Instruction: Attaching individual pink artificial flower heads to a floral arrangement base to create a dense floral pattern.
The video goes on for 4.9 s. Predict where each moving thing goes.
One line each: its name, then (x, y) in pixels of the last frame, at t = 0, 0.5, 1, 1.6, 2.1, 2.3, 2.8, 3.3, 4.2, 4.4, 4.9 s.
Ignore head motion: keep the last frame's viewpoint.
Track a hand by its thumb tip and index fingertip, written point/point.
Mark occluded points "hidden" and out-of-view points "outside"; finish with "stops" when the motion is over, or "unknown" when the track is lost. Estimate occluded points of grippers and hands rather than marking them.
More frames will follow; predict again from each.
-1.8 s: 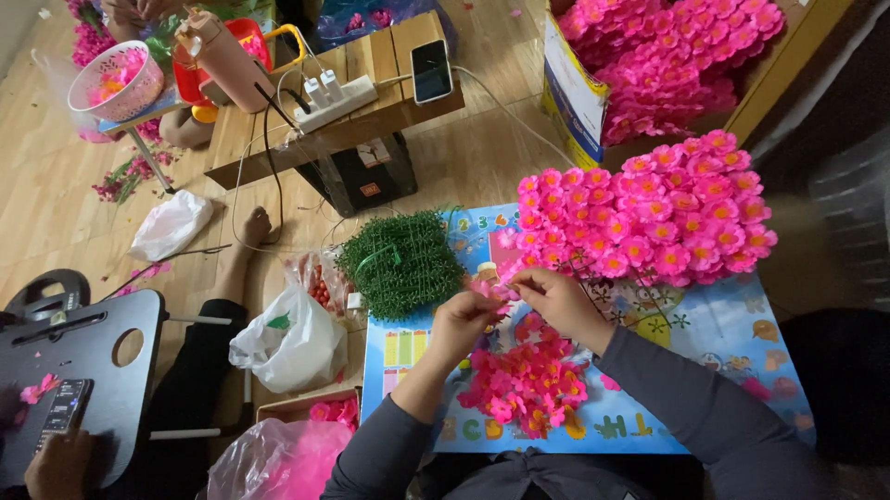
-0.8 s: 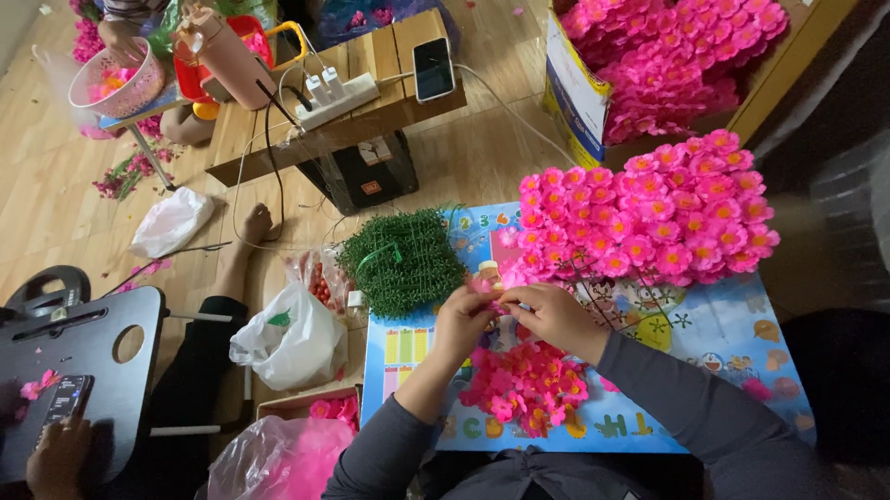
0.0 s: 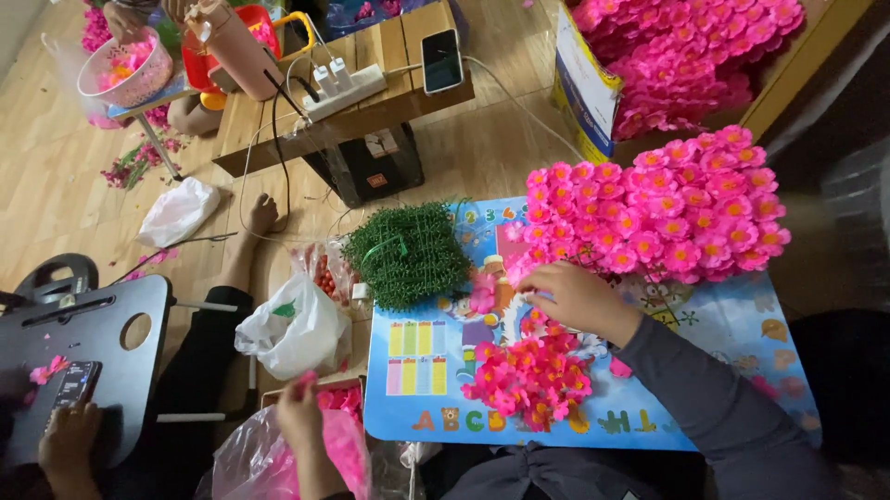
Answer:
pink fabric flower head: (483, 296) (483, 296) (487, 289) (498, 293) (497, 294) (497, 294) (501, 299) (503, 288) (502, 297) stops
left hand: (314, 381)/(311, 382) (348, 350)/(339, 346) (485, 310)/(469, 303) (494, 305)/(489, 301) (494, 302)/(498, 309) (496, 303)/(500, 309) (503, 308)/(501, 308) (488, 297)/(488, 281) (498, 300)/(492, 285) (501, 304)/(500, 299) (500, 301)/(504, 300)
right hand: (527, 299)/(523, 290) (523, 315)/(523, 311) (533, 339)/(521, 320) (519, 321)/(509, 311) (524, 316)/(512, 316) (525, 317)/(512, 315) (519, 318)/(510, 312) (518, 308)/(512, 293) (523, 316)/(510, 309) (525, 312)/(512, 309) (528, 311)/(515, 310)

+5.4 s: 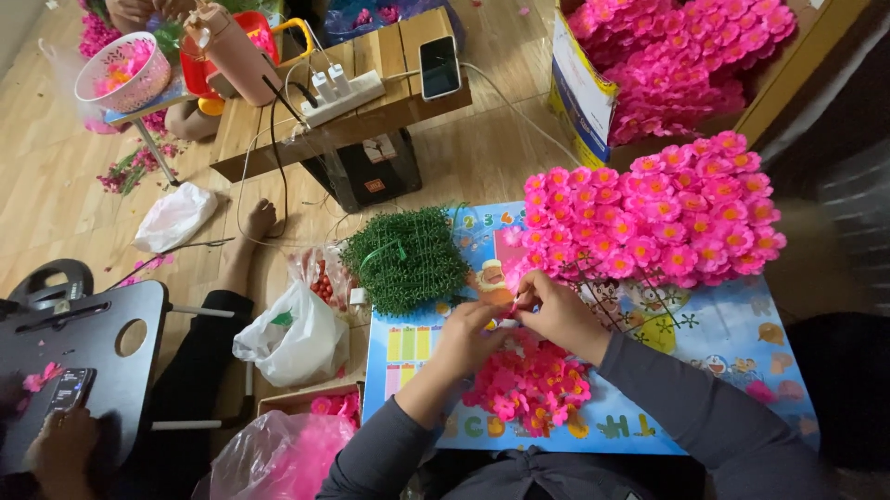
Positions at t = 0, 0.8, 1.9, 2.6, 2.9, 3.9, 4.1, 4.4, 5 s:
left hand: (509, 330)/(507, 310) (319, 395)/(318, 398) (512, 280)/(500, 274) (499, 290)/(503, 280) (497, 288)/(496, 281) (512, 297)/(516, 289) (513, 298)/(519, 290) (521, 310)/(509, 264) (502, 287)/(509, 272)
right hand: (515, 318)/(521, 292) (515, 334)/(514, 328) (531, 281)/(526, 271) (520, 307)/(511, 295) (518, 309)/(509, 300) (517, 301)/(514, 289) (518, 300)/(522, 268) (521, 291)/(517, 283) (522, 288)/(524, 279)

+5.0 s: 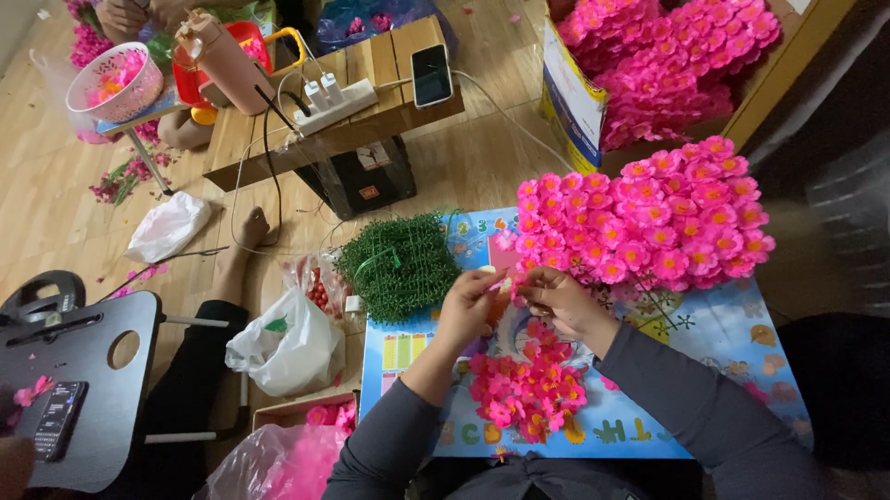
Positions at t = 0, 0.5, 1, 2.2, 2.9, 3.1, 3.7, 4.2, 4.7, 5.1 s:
pink fabric flower petals: (512, 282) (507, 298) (507, 296) (349, 338) hidden hidden hidden hidden hidden hidden
pink fabric flower petals: hidden hidden hidden hidden hidden hidden (496, 326) (498, 350) (496, 342) (504, 318)
left hand: (498, 291)/(504, 277) (502, 291)/(509, 284) (501, 293)/(515, 288) (343, 339)/(347, 330) (312, 389)/(290, 385) (383, 375)/(382, 354) (471, 367)/(471, 348) (516, 273)/(506, 246) (509, 286)/(498, 249) (496, 288)/(496, 277)
right hand: (518, 292)/(520, 283) (509, 307)/(505, 299) (522, 307)/(512, 300) (494, 415)/(490, 389) (489, 451)/(488, 442) (490, 394)/(483, 390) (502, 337)/(497, 322) (501, 361)/(492, 336) (491, 356)/(488, 333) (501, 327)/(506, 301)

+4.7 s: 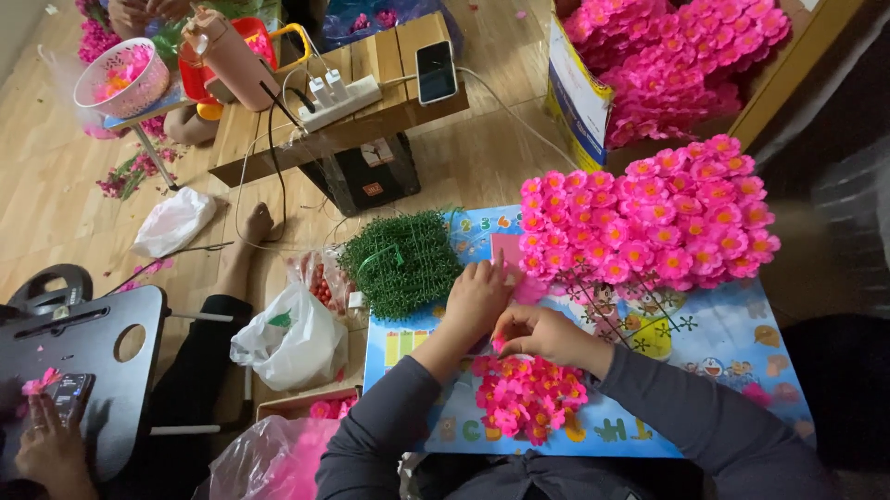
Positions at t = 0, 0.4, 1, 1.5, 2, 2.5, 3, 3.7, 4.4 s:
pink fabric flower petals: (499, 343) (507, 319) (508, 309) (513, 309) (514, 306) (528, 273) (515, 286) (509, 299) (515, 305)
left hand: (512, 287)/(502, 249) (499, 288)/(499, 277) (500, 309)/(503, 304) (517, 330)/(510, 308) (522, 322)/(516, 314) (520, 298)/(513, 286) (506, 303)/(505, 297) (500, 305)/(506, 293) (516, 320)/(512, 301)
right hand: (494, 356)/(491, 334) (504, 328)/(509, 301) (503, 322)/(513, 305) (513, 323)/(519, 303) (514, 314)/(503, 297) (535, 272)/(538, 257) (533, 286)/(520, 268) (524, 313)/(516, 308) (524, 316)/(524, 291)

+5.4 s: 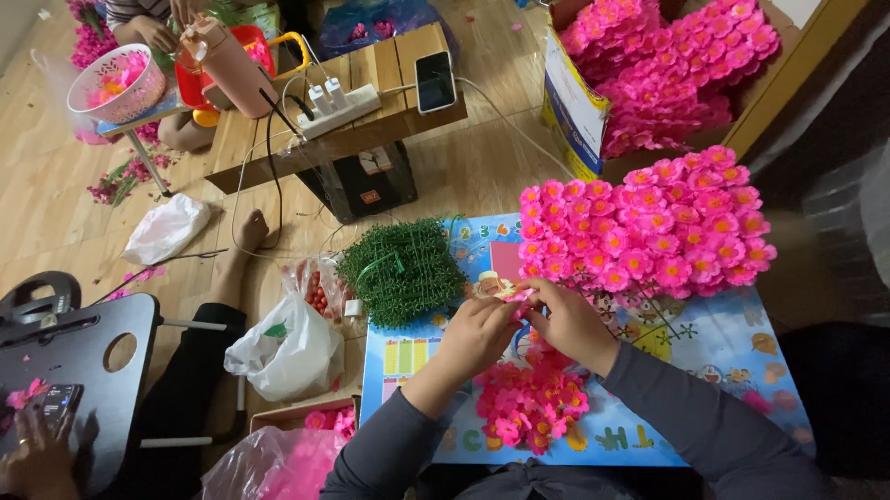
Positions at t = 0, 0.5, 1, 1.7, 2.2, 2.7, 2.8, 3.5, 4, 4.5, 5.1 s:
pink fabric flower petals: (519, 300) (435, 328) hidden hidden hidden hidden hidden hidden hidden hidden hidden
pink fabric flower head: hidden hidden (533, 326) (509, 305) (509, 302) (506, 306) (507, 306) (510, 300) (515, 301) (523, 302) (542, 257)
left hand: (521, 321)/(521, 301) (437, 331)/(441, 320) (333, 414)/(337, 412) (496, 321)/(494, 306) (502, 310)/(499, 303) (504, 299)/(497, 299) (497, 297)/(492, 296) (507, 303)/(505, 280) (512, 305)/(514, 292) (513, 309)/(523, 294) (512, 294)/(510, 272)
right hand: (525, 317)/(521, 285) (519, 313)/(515, 291) (530, 334)/(538, 319) (531, 313)/(525, 302) (528, 316)/(518, 300) (526, 323)/(513, 321) (527, 323)/(514, 321) (533, 315)/(517, 311) (529, 316)/(520, 310) (521, 314)/(537, 290) (549, 275)/(549, 248)

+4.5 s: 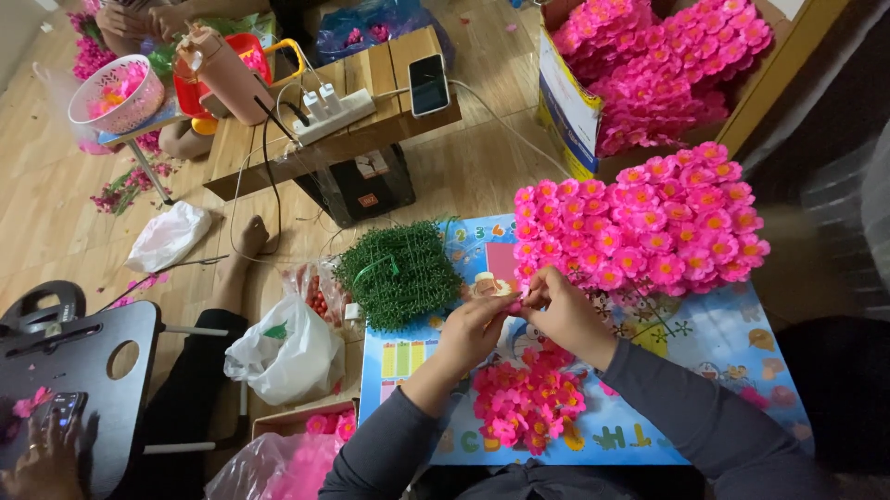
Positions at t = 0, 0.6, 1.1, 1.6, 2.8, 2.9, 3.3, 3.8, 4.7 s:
pink fabric flower head: (517, 303) (535, 258) (528, 276) (517, 294) (507, 310) (508, 310) (508, 310) (507, 318) (324, 415)
left hand: (507, 310)/(516, 295) (506, 296)/(504, 273) (508, 311)/(503, 305) (494, 337)/(484, 320) (498, 318)/(503, 308) (501, 321)/(505, 310) (498, 317)/(508, 304) (512, 332)/(508, 319) (343, 412)/(323, 411)
right hand: (516, 315)/(531, 291) (543, 276)/(542, 249) (534, 287)/(527, 271) (526, 300)/(515, 286) (525, 321)/(509, 311) (525, 318)/(510, 308) (523, 319)/(514, 301) (518, 321)/(518, 295) (505, 369)/(503, 357)

